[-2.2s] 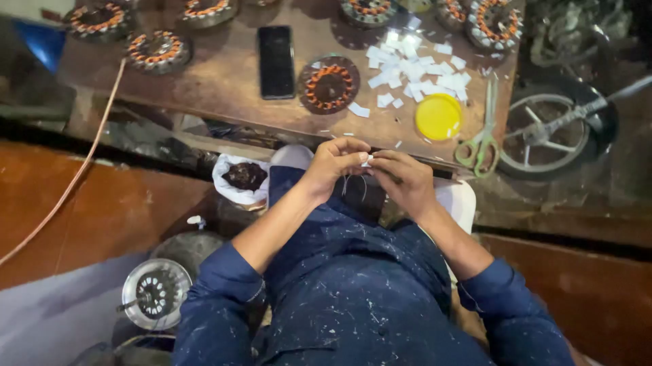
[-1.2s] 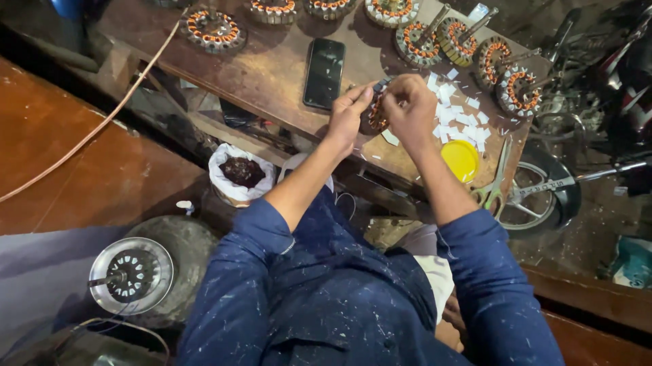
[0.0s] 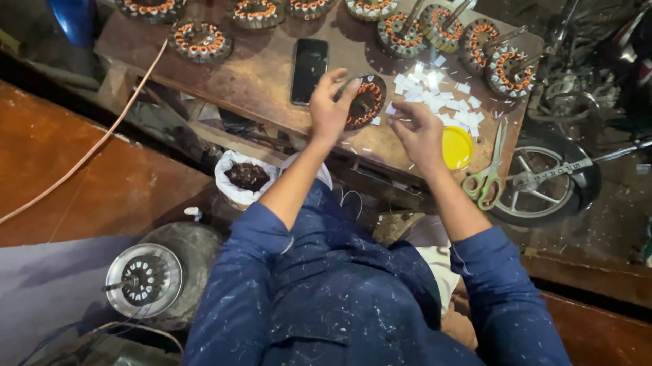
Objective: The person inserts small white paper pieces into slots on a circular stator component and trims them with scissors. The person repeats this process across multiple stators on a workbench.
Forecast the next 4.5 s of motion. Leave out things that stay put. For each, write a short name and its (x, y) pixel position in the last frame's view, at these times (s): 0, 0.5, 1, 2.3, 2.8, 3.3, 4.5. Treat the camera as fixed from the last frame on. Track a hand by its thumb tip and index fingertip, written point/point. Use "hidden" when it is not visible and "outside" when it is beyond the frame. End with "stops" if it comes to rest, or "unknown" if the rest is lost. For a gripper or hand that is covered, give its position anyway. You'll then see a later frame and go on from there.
dark stator with copper coils: (363, 102) (360, 101) (359, 102) (364, 101) (362, 106) (352, 114) (354, 112)
small white paper piece: (391, 110) (369, 87) (362, 84) (377, 76) (375, 85) hidden hidden
small white paper piece: (376, 121) (376, 121) (376, 121) (376, 121) (381, 131) (357, 122) (364, 83)
left hand: (352, 82)/(346, 72) (348, 87)/(360, 81) (351, 86)/(355, 75) (353, 90)/(357, 80) (342, 93)/(345, 85) (348, 117)/(349, 107) (351, 97)/(359, 88)
right hand: (391, 121)/(394, 105) (372, 96)/(374, 88) (368, 88)/(369, 82) (386, 94)/(387, 87) (382, 129)/(379, 122) (360, 120)/(354, 108) (367, 94)/(371, 92)

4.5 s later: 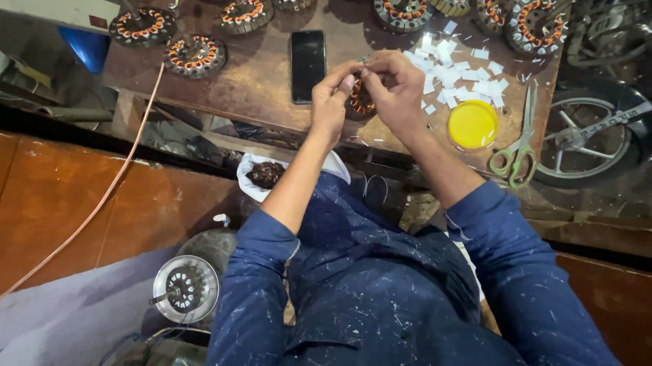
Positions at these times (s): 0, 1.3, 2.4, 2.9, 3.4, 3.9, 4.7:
green-handled scissors: (523, 142) (523, 142) (523, 142) (523, 142) (524, 136) (453, 166) (420, 113)
small white paper piece: hidden hidden hidden (427, 94) (396, 104) (406, 111) (375, 136)
left hand: (353, 78)/(361, 67) (344, 82)/(339, 74) (332, 92)/(333, 78) (361, 99)/(350, 78) (397, 110)/(399, 100) (401, 117)/(405, 106) (382, 139)/(387, 121)
right hand: (368, 74)/(372, 71) (432, 71)/(435, 64) (410, 103)/(415, 97) (415, 102)/(425, 98) (498, 156)/(535, 126) (444, 180)/(460, 133) (421, 142)/(425, 110)

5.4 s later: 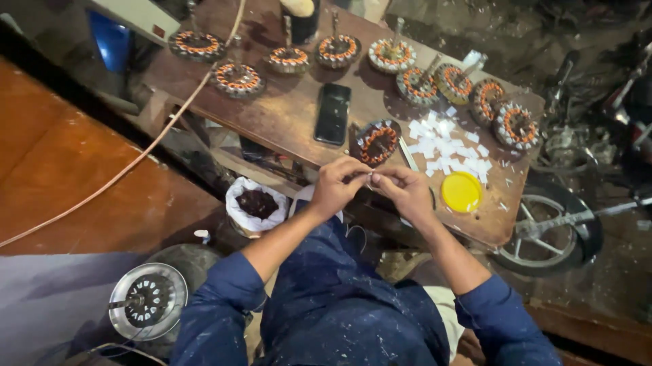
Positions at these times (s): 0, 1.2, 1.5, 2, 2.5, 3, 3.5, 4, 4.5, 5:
small white paper piece: (370, 179) (369, 133) hidden hidden hidden hidden hidden hidden hidden hidden
left hand: (365, 177)/(365, 173) (356, 135)/(364, 129) (356, 133)/(366, 127) (358, 134)/(366, 128) (366, 135)/(359, 129) (364, 137)/(358, 129) (360, 137)/(356, 128) (360, 137)/(355, 128) (393, 141)/(390, 139) (375, 130)/(383, 124)
right hand: (378, 181)/(375, 176) (373, 139)/(377, 136) (372, 139)/(376, 136) (372, 140)/(375, 137) (433, 151)/(436, 144) (431, 153)/(439, 144) (425, 144)/(432, 141) (426, 156)/(437, 158) (400, 145)/(407, 139) (390, 136)/(394, 133)

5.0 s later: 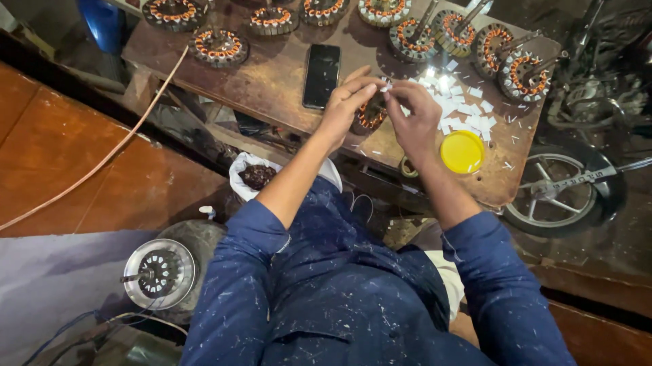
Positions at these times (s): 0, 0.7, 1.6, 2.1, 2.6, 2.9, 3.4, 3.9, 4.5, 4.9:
small white paper piece: (386, 86) (365, 89) hidden hidden hidden hidden hidden hidden hidden hidden
small white paper piece: hidden hidden hidden hidden (438, 85) (409, 104) (394, 109) (380, 98) (367, 97) hidden
left hand: (370, 90)/(379, 84) (356, 97)/(364, 85) (363, 100)/(357, 93) (358, 98)/(353, 92) (350, 97)/(352, 91) (353, 98)/(352, 91) (366, 97)/(356, 87) (361, 99)/(368, 89) stops
right hand: (386, 96)/(390, 92) (372, 92)/(375, 89) (428, 108)/(430, 104) (433, 133)/(433, 126) (439, 91)/(439, 87) (414, 105)/(414, 101) (399, 113)/(399, 109) (380, 104)/(384, 102) (370, 99)/(374, 95) (370, 99)/(374, 97)

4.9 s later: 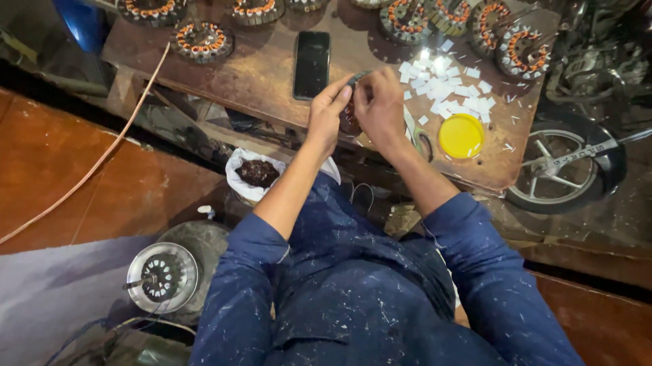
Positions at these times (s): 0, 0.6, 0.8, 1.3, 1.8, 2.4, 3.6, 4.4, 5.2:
dark stator with copper coils: (352, 104) (356, 104) (362, 106) (371, 114) (373, 110) (373, 110) (361, 109) stops
green-handled scissors: (413, 128) (413, 128) (413, 128) (413, 128) (428, 129) (415, 132) (412, 109) stops
small white paper piece: hidden hidden hidden (385, 84) (373, 77) (377, 94) (379, 92) hidden hidden
left hand: (348, 88)/(356, 77) (351, 89)/(358, 78) (357, 87)/(365, 78) (372, 87)/(371, 70) (373, 83)/(376, 70) (379, 98)/(380, 88) (351, 89)/(349, 74) (353, 93)/(361, 83) (351, 92)/(358, 82)
right hand: (361, 88)/(364, 85) (364, 93)/(365, 89) (371, 86)/(375, 84) (399, 75)/(393, 76) (415, 150)/(421, 123) (375, 166)/(397, 111) (382, 98)/(384, 92) (367, 98)/(369, 89) (368, 89)/(371, 86)

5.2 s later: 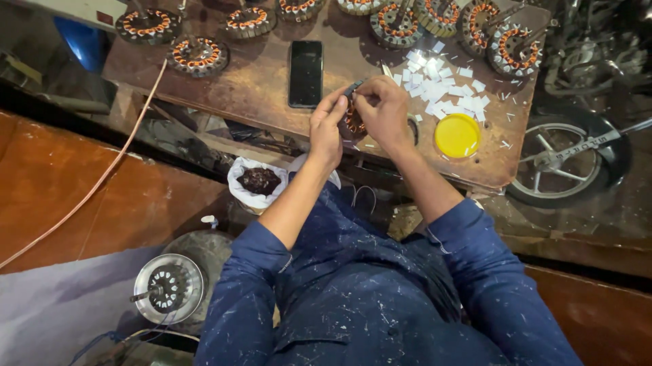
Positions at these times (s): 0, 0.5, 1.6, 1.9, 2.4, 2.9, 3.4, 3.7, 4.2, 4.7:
small white paper piece: hidden hidden hidden hidden hidden hidden hidden hidden (366, 96) (349, 93)
left hand: (342, 99)/(349, 88) (341, 97)/(347, 87) (350, 94)/(356, 85) (351, 96)/(356, 88) (348, 95)/(355, 84) (353, 102)/(346, 90) (339, 111)/(333, 101) (336, 110)/(331, 104) (365, 100)/(365, 88) (348, 97)/(350, 85)
right hand: (358, 95)/(361, 92) (361, 99)/(361, 94) (359, 102)/(361, 97) (361, 95)/(364, 91) (357, 101)/(358, 95) (367, 97)/(373, 94) (439, 92)/(440, 86) (414, 89)/(408, 78) (387, 107)/(384, 99) (394, 139)/(393, 113)

